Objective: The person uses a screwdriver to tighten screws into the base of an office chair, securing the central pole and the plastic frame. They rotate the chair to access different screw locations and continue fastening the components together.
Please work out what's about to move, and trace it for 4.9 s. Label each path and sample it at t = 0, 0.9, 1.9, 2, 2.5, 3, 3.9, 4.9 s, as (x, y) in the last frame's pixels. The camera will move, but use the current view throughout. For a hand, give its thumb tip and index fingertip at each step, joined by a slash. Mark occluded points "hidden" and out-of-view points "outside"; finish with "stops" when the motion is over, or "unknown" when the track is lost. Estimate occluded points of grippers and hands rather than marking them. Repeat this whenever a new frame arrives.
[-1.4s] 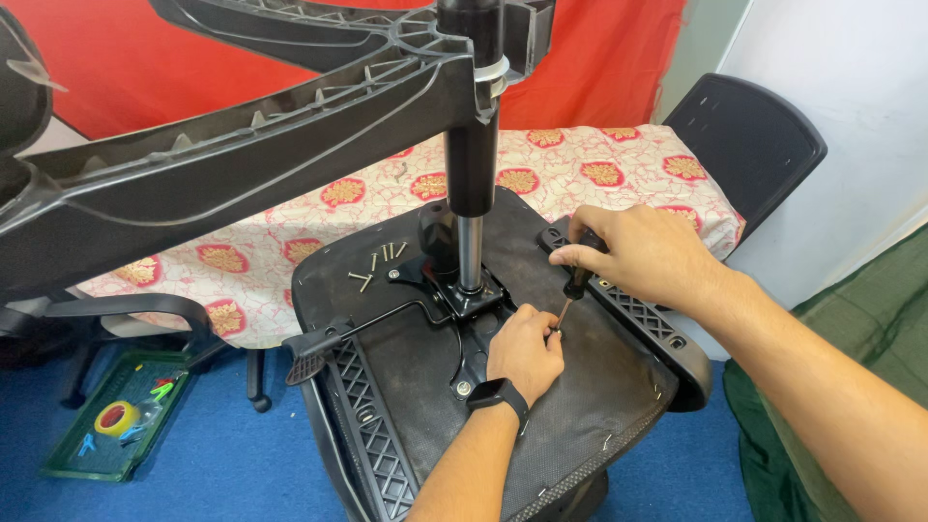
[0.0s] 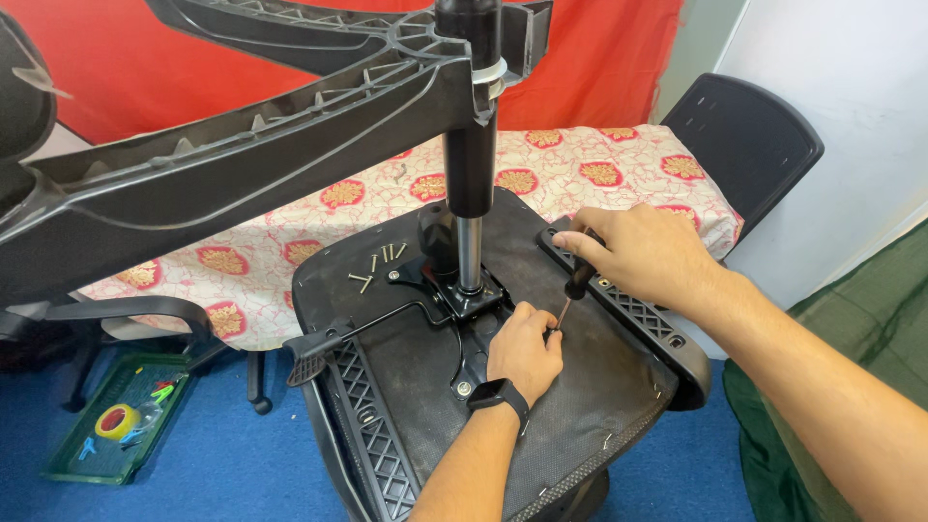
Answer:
right hand: (573, 244)/(591, 244) (573, 235)/(575, 234) (575, 232)/(577, 218) (562, 242)/(582, 229) (564, 241)/(586, 236) (570, 236)/(572, 234) (562, 248)/(583, 243) (576, 241)/(575, 227)

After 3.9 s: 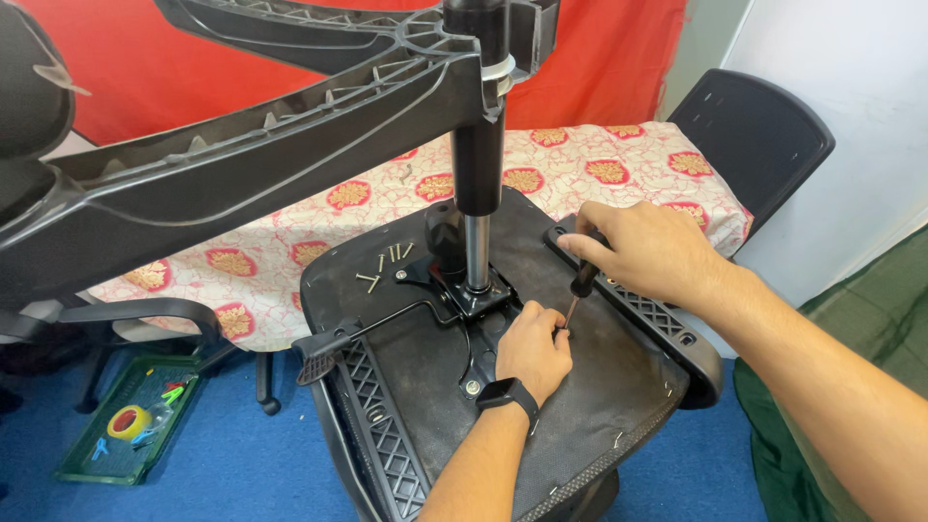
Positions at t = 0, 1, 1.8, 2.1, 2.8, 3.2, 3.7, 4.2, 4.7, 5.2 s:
right hand: (573, 246)/(594, 241) (587, 239)/(586, 225) (578, 240)/(583, 236) (578, 229)/(603, 233) (591, 243)/(591, 221) (589, 248)/(592, 243) (587, 246)/(596, 233) (570, 249)/(598, 241) (583, 248)/(589, 241) (584, 257)/(589, 245)

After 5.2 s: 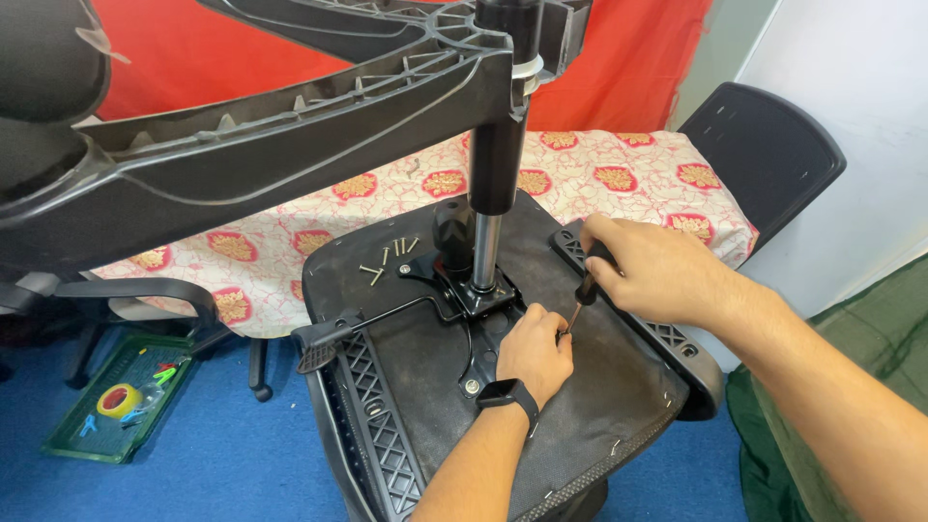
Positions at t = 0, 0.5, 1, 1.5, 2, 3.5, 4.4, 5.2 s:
black-handled screwdriver: (589, 287) (585, 288) (587, 288) (597, 288) (599, 288) (592, 286) (590, 293) (675, 277)
right hand: (594, 266)/(599, 254) (588, 261)/(601, 238) (586, 264)/(597, 247) (605, 265)/(604, 253) (610, 258)/(618, 241) (588, 251)/(600, 244) (584, 268)/(600, 257) (723, 265)/(706, 274)

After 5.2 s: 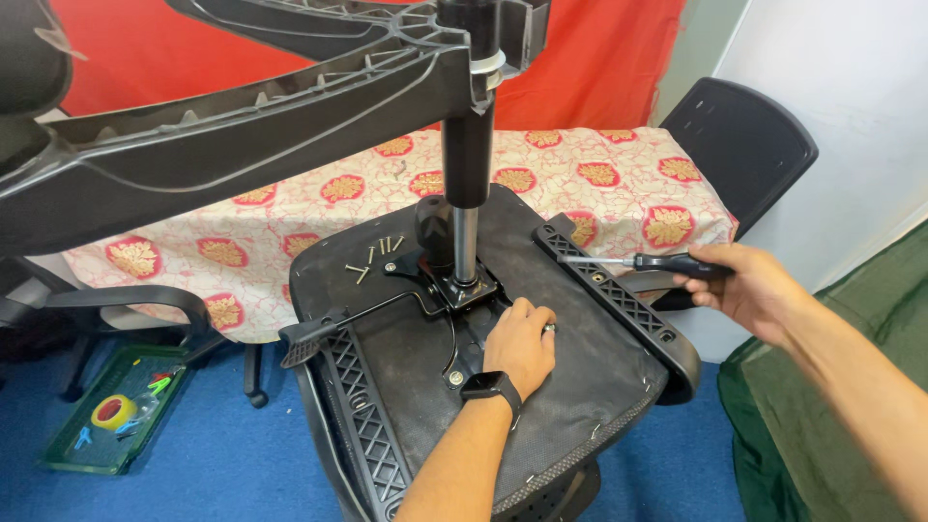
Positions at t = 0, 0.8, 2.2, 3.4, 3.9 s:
black-handled screwdriver: (652, 262) (629, 296) (558, 441) (637, 296) (626, 280)
black office chair with wheeled base: (465, 284) (461, 279) (459, 289) (476, 308) (476, 308)
left hand: (551, 334)/(552, 323) (546, 344)/(548, 321) (498, 371)/(493, 362) (572, 339)/(568, 334) (581, 323)/(578, 316)
right hand: (697, 248)/(682, 258) (628, 318)/(651, 308) (537, 468)/(594, 502) (661, 292)/(666, 261) (644, 284)/(633, 253)

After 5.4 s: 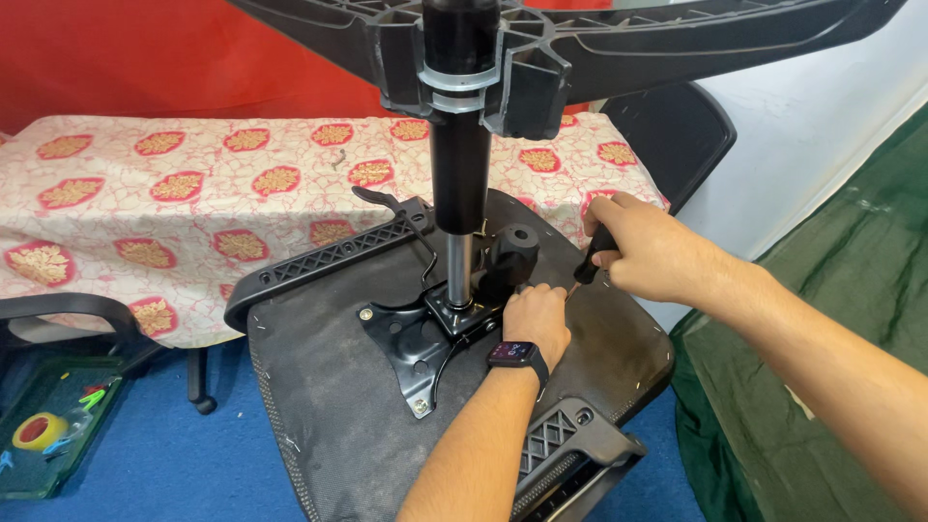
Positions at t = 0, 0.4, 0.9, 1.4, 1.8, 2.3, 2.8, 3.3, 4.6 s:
right hand: (601, 263)/(595, 237) (593, 260)/(597, 232) (594, 261)/(596, 235) (611, 262)/(603, 231) (606, 274)/(596, 249) (580, 268)/(594, 243) (582, 253)/(608, 255) (576, 243)/(599, 244) (591, 227)/(610, 228)

